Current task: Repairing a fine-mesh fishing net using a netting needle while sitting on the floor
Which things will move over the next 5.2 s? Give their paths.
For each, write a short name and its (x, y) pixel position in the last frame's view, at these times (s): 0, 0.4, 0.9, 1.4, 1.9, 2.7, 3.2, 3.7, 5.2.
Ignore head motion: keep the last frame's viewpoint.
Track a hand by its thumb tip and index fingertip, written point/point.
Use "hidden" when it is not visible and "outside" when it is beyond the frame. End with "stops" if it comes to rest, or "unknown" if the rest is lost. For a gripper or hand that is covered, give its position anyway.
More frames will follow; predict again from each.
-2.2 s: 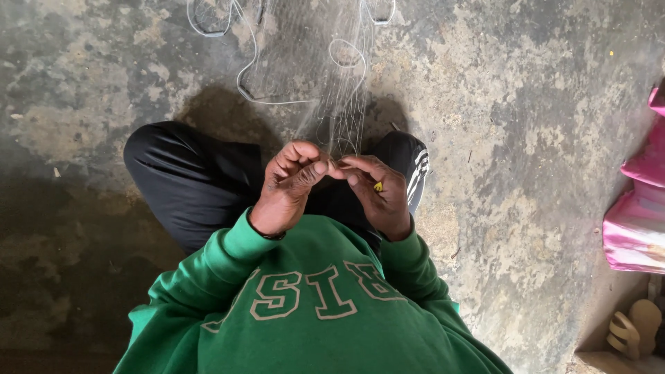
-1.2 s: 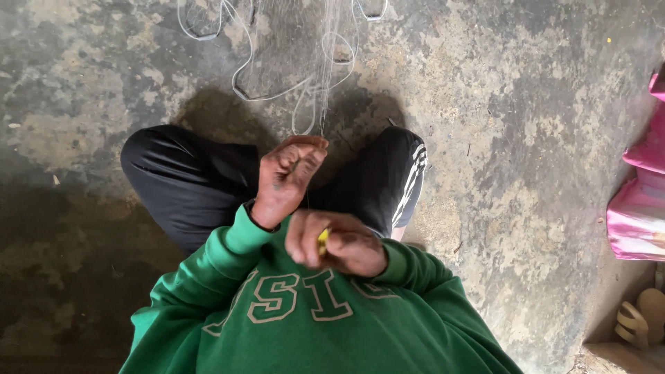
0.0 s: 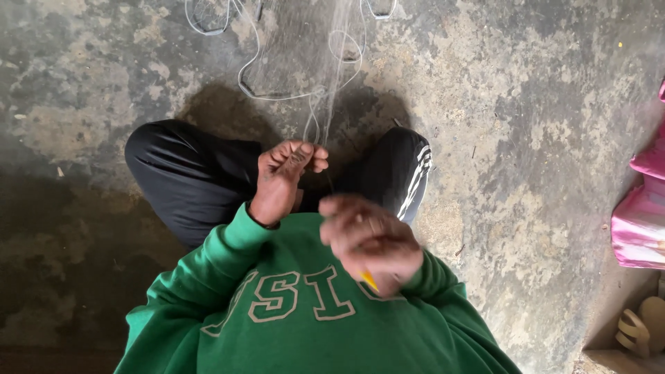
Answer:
yellow netting needle: (369, 279) (406, 310) (321, 193) (332, 147) (302, 167) (309, 281) (308, 202) (307, 136) (197, 293)
fine-mesh fishing net with weighted cord: (312, 64) (314, 66) (306, 65) (306, 67) (306, 66) (303, 62) (293, 68) (303, 57) (307, 72)
left hand: (308, 142)/(322, 154) (327, 160)/(320, 156) (297, 147)/(311, 164) (305, 148)/(315, 166) (314, 145)/(309, 167) (319, 176)/(325, 170) (335, 175)/(340, 173) (314, 176)/(319, 183) (260, 154)/(304, 163)
right hand: (348, 265)/(340, 272) (418, 304)/(377, 317) (333, 191)/(324, 193) (336, 145)/(337, 150) (312, 157)/(307, 158) (314, 283)/(300, 300) (345, 134)/(340, 138) (268, 181)/(260, 178) (202, 281)/(193, 283)

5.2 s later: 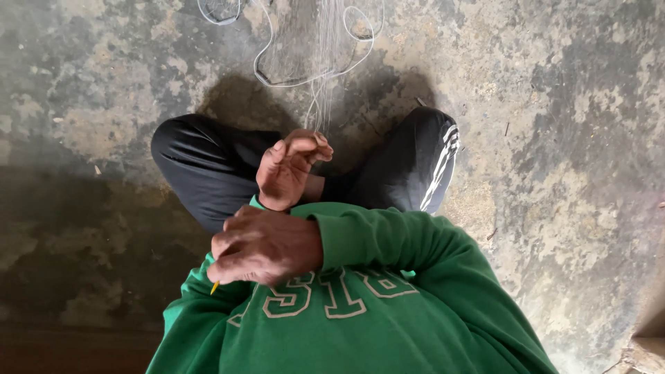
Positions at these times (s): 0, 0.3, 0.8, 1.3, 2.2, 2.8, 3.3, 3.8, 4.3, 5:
yellow netting needle: (216, 286) (214, 306) (178, 347) (172, 333) outside (283, 149) (281, 143) (305, 165) (386, 204) (319, 274)
fine-mesh fishing net with weighted cord: (317, 54) (321, 59) (329, 60) (319, 62) (274, 51) (289, 48) (287, 49) (295, 48) (300, 48) (298, 53)
left hand: (273, 144)/(319, 151) (277, 145)/(317, 148) (299, 144)/(330, 139) (293, 164)/(302, 145) (245, 149)/(271, 165) (268, 138)/(290, 162) (284, 141)/(301, 161) (310, 130)/(311, 154) (303, 125)/(304, 150) (319, 169)/(315, 168)
right hand: (221, 274)/(213, 276) (219, 307)/(212, 309) (195, 345)/(185, 354) (182, 333)/(185, 346) outside (291, 153)/(304, 152) (290, 143)/(287, 133) (303, 159)/(295, 151) (364, 207)/(355, 209) (316, 262)/(314, 274)

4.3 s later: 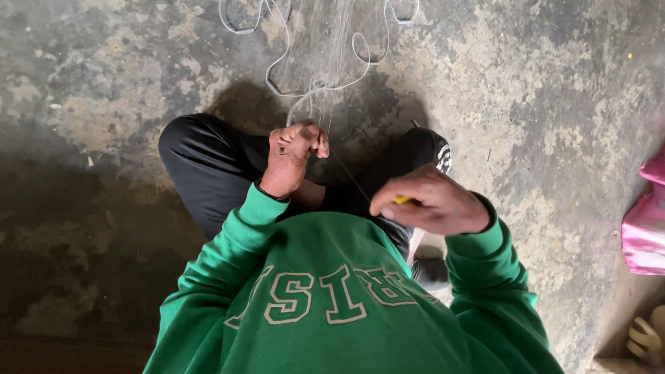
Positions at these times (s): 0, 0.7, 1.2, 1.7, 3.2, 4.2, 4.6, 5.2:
yellow netting needle: (401, 199) (331, 267) (363, 260) (395, 122) (158, 339) (306, 160) (191, 280) (202, 283)
fine-mesh fishing net with weighted cord: (324, 57) (329, 59) (328, 52) (336, 62) (337, 67) (327, 67) (330, 69) (318, 72)
left hand: (319, 128)/(317, 151) (337, 166)/(332, 165) (378, 153)/(388, 146) (377, 154)/(393, 161) (326, 149)/(353, 158) (298, 162)/(320, 171) (305, 142)/(335, 148) (292, 151)/(314, 149)
right hand: (380, 202)/(371, 203) (329, 255)/(326, 267) (363, 256)/(343, 257) (422, 114)/(418, 119) (173, 334)/(168, 325) (299, 158)/(290, 157) (193, 278)/(182, 281) (210, 286)/(207, 294)

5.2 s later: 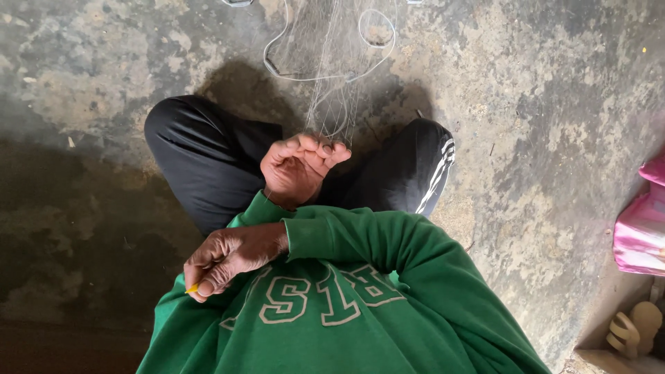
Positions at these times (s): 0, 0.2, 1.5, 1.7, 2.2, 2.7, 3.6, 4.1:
yellow netting needle: (192, 289) (189, 285) (319, 122) (311, 120) (405, 98) (393, 147) (323, 237) (316, 239)
fine-mesh fishing net with weighted cord: (324, 60) (324, 57) (320, 43) (323, 44) (321, 51) (328, 51) (319, 38) (286, 25)
left hand: (292, 145)/(316, 146) (308, 157)/(319, 148) (309, 120)/(330, 137) (317, 133)/(328, 146) (328, 115)/(338, 147) (335, 118)/(336, 146) (325, 141)/(322, 139) (307, 153)/(303, 156)
right hand: (201, 292)/(197, 300) (201, 290)/(196, 301) (323, 124)/(305, 98) (313, 124)/(304, 106) (408, 83)/(390, 89) (371, 164)/(352, 163) (332, 235)/(299, 225) (326, 236)/(291, 226)

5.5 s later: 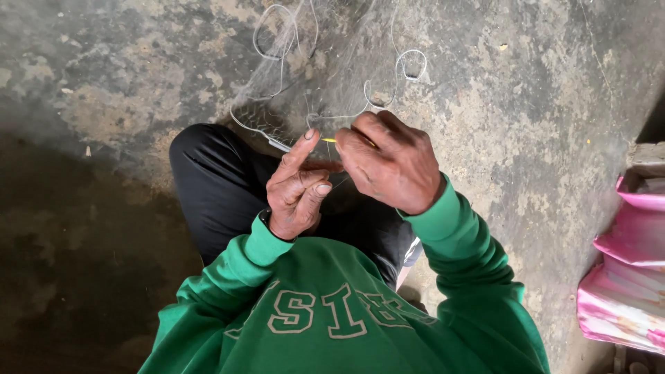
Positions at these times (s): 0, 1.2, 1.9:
yellow netting needle: (332, 140) (246, 243) (322, 168)
fine-mesh fishing net with weighted cord: (317, 78) (322, 85) (319, 91)
left hand: (328, 186)/(331, 179) (321, 171)/(332, 178) (293, 175)/(328, 175)
right hand: (343, 142)/(332, 139) (219, 275)/(218, 279) (337, 165)/(336, 172)

